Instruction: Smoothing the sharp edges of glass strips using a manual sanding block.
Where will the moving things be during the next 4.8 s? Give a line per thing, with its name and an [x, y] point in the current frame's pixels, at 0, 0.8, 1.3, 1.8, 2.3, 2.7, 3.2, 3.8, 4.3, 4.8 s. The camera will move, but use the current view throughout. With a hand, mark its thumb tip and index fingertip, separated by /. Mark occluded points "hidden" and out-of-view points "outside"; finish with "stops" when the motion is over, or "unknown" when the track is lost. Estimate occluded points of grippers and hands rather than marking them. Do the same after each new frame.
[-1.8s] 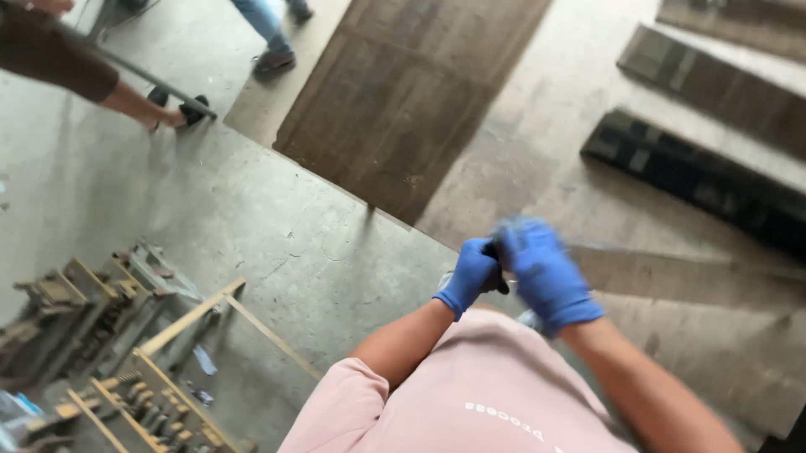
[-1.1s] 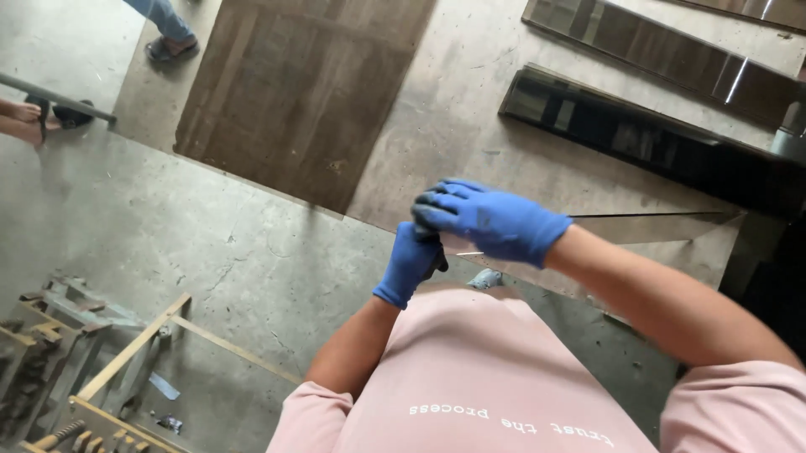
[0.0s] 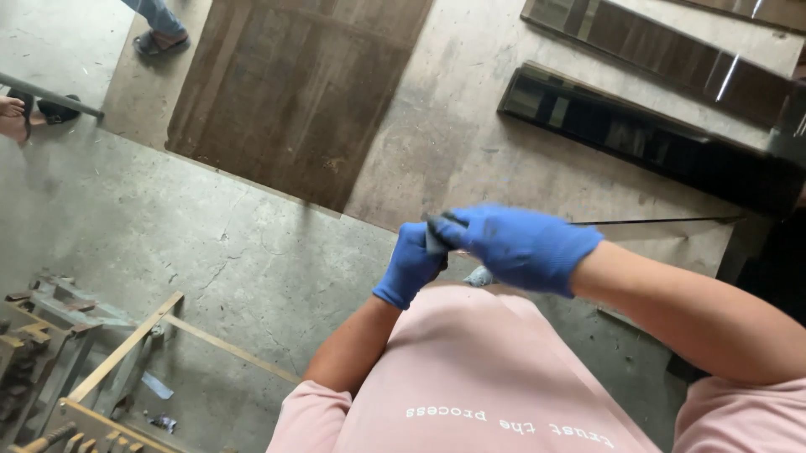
tinted glass strip: [602, 228] [581, 238] [585, 237] [583, 225] [605, 224] [602, 228] [590, 233] [558, 243] [530, 239] [513, 246]
folded sanding pad: [437, 234] [466, 241] [475, 237] [454, 213] [508, 208] [518, 208] [631, 204] [647, 209] [697, 215] [770, 232]
left hand: [439, 249]/[456, 249] [447, 242]/[466, 232] [446, 233]/[460, 183] [439, 238]/[460, 218] [450, 236]/[453, 243] [441, 246]/[442, 253] [462, 255]/[464, 262] [425, 277]/[432, 266] [416, 255]/[418, 258] [383, 258]/[374, 248]
right hand: [464, 246]/[432, 243] [492, 261]/[468, 234] [504, 257]/[472, 223] [480, 239]/[452, 226] [520, 238]/[504, 198] [530, 241]/[519, 203] [630, 225]/[621, 196] [644, 222]/[628, 206] [694, 231]/[699, 214] [770, 259]/[785, 220]

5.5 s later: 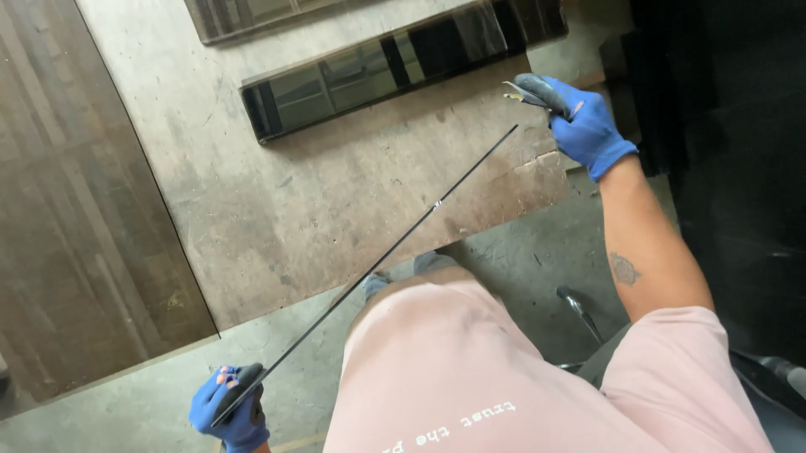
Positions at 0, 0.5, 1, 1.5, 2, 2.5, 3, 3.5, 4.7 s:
tinted glass strip: [378, 264] [377, 269] [369, 267] [367, 266] [371, 267] [338, 283] [325, 286] [350, 244] [346, 265]
folded sanding pad: [531, 94] [506, 133] [520, 110] [413, 215] [461, 187] [369, 256] [349, 260] [508, 128] [330, 336]
left hand: [258, 378]/[237, 378] [262, 375]/[241, 381] [254, 380]/[235, 381] [235, 363]/[229, 391] [226, 367]/[221, 380] [196, 353]/[204, 375] [211, 347]/[208, 355] [202, 343]/[199, 344] [264, 379]/[270, 359]
right hand: [555, 115]/[524, 78] [523, 144]/[493, 136] [518, 131]/[519, 88] [424, 240]/[391, 221] [476, 217]/[458, 181] [376, 292]/[351, 260] [358, 281]/[332, 264] [520, 148]/[496, 127] [335, 341]/[327, 335]

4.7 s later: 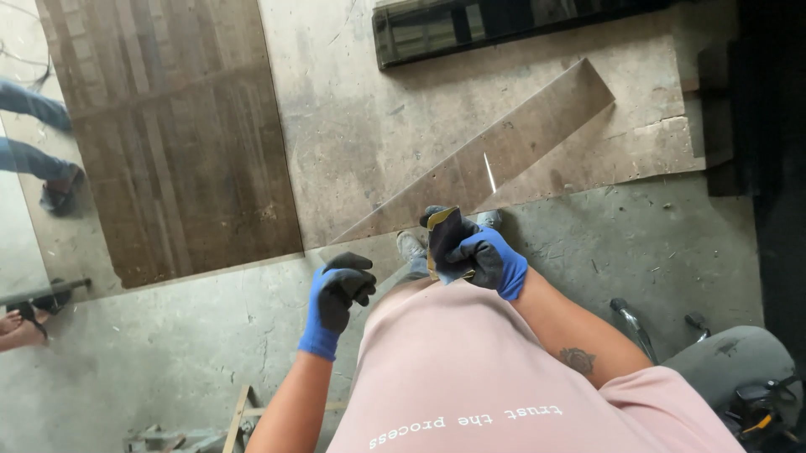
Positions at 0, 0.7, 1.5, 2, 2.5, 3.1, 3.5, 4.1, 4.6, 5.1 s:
tinted glass strip: [472, 174] [487, 174] [510, 173] [464, 178] [443, 181] [458, 168] [451, 171] [483, 150] [485, 148] [489, 156]
folded sanding pad: [446, 242] [461, 240] [516, 157] [381, 209] [366, 208] [375, 197] [341, 226] [527, 78] [569, 54] [621, 28]
left hand: [367, 277]/[370, 264] [371, 270]/[383, 261] [440, 280]/[439, 269] [381, 282]/[383, 245] [374, 271]/[381, 258] [385, 264]/[391, 242] [356, 266]/[363, 264] [385, 266]/[388, 252] [370, 264]/[365, 235] [374, 271]/[365, 242]
right hand: [451, 247]/[442, 241] [469, 251]/[450, 226] [530, 163]/[528, 152] [389, 226]/[369, 210] [384, 226]/[356, 209] [396, 218]/[363, 200] [360, 251]/[330, 244] [530, 101]/[510, 85] [588, 81]/[555, 53] [625, 70]/[619, 23]

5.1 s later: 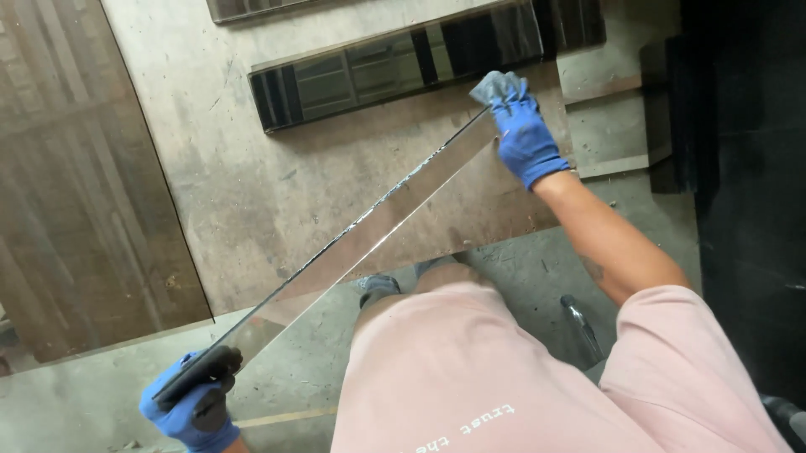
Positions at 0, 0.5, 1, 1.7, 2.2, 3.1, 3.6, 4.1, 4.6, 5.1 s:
tinted glass strip: [359, 239] [356, 250] [358, 254] [364, 256] [371, 263] [348, 290] [347, 276] [361, 251] [364, 241] [363, 254]
folded sanding pad: [494, 88] [525, 81] [499, 112] [534, 100] [540, 102] [489, 149] [495, 139] [538, 122] [528, 99] [471, 161]
left hand: [219, 395]/[219, 357] [209, 365]/[207, 399] [215, 377]/[208, 389] [236, 397]/[223, 396] [228, 395]/[223, 401] [223, 411]/[220, 423] [209, 394]/[203, 408] [232, 365]/[218, 366] [235, 360]/[218, 347] [233, 376]/[221, 373]
right hand: [504, 128]/[490, 85] [546, 117]/[526, 71] [531, 138]/[497, 97] [574, 124]/[528, 95] [569, 130]/[528, 95] [518, 166]/[474, 151] [515, 161]/[487, 138] [537, 152]/[537, 105] [543, 137]/[529, 84] [487, 183]/[450, 165]

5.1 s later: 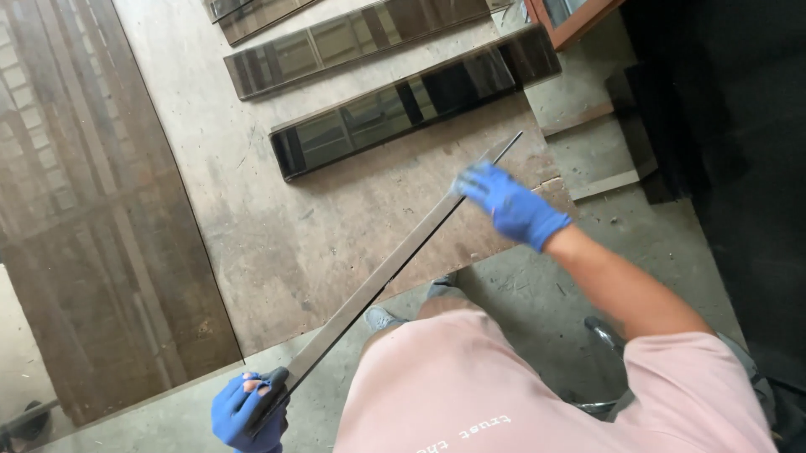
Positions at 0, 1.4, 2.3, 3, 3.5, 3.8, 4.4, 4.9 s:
tinted glass strip: [388, 269] [370, 271] [362, 261] [365, 241] [364, 221] [367, 226] [371, 84] [378, 54]
folded sanding pad: [471, 179] [267, 358] [211, 381] [418, 230] [523, 142] [494, 142] [516, 4] outside
left hand: [282, 390]/[270, 390] [266, 362]/[242, 341] [250, 349]/[219, 324] [254, 334]/[249, 326] [226, 327]/[232, 303] [237, 318]/[242, 302] [220, 104]/[211, 82] [248, 58]/[226, 48]
right hand: [489, 196]/[454, 185] [320, 372]/[258, 359] [249, 390]/[216, 382] [425, 262]/[409, 202] [540, 142]/[533, 126] [510, 140]/[498, 127] outside outside

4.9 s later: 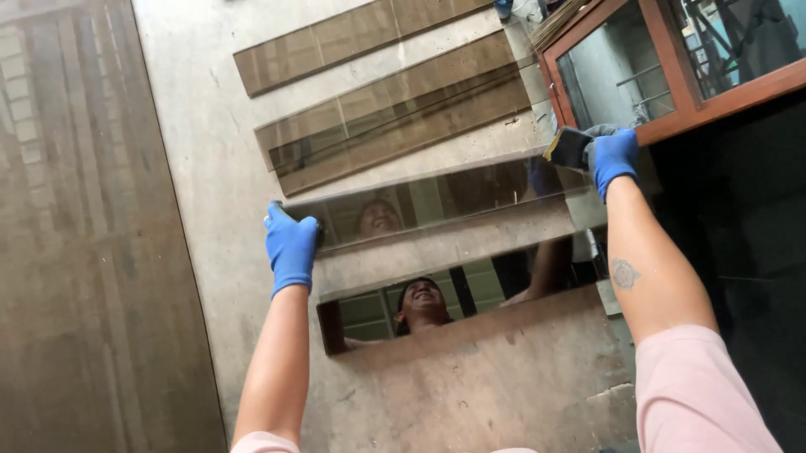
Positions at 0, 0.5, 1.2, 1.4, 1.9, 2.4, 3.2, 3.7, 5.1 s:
tinted glass strip: [435, 204] [424, 190] [424, 190] [424, 190] [424, 190] [424, 190] [424, 190] [424, 190] hidden
folded sanding pad: [568, 148] [556, 153] [630, 223] [619, 220] [650, 257] [655, 403] outside outside outside
tinted glass strip: [463, 292] [463, 292] [491, 279] [488, 280] [486, 278] [474, 296] outside outside outside
left hand: [306, 225]/[281, 204] [268, 198]/[249, 187] [439, 280]/[427, 260] [429, 268]/[418, 266] [433, 253]/[419, 267] [426, 278]/[400, 299] [405, 448]/[391, 428] outside outside
right hand: [587, 138]/[573, 131] [584, 150]/[568, 136] [650, 233]/[653, 217] [630, 236]/[634, 216] [662, 264]/[668, 247] [643, 409]/[640, 380] outside outside outside

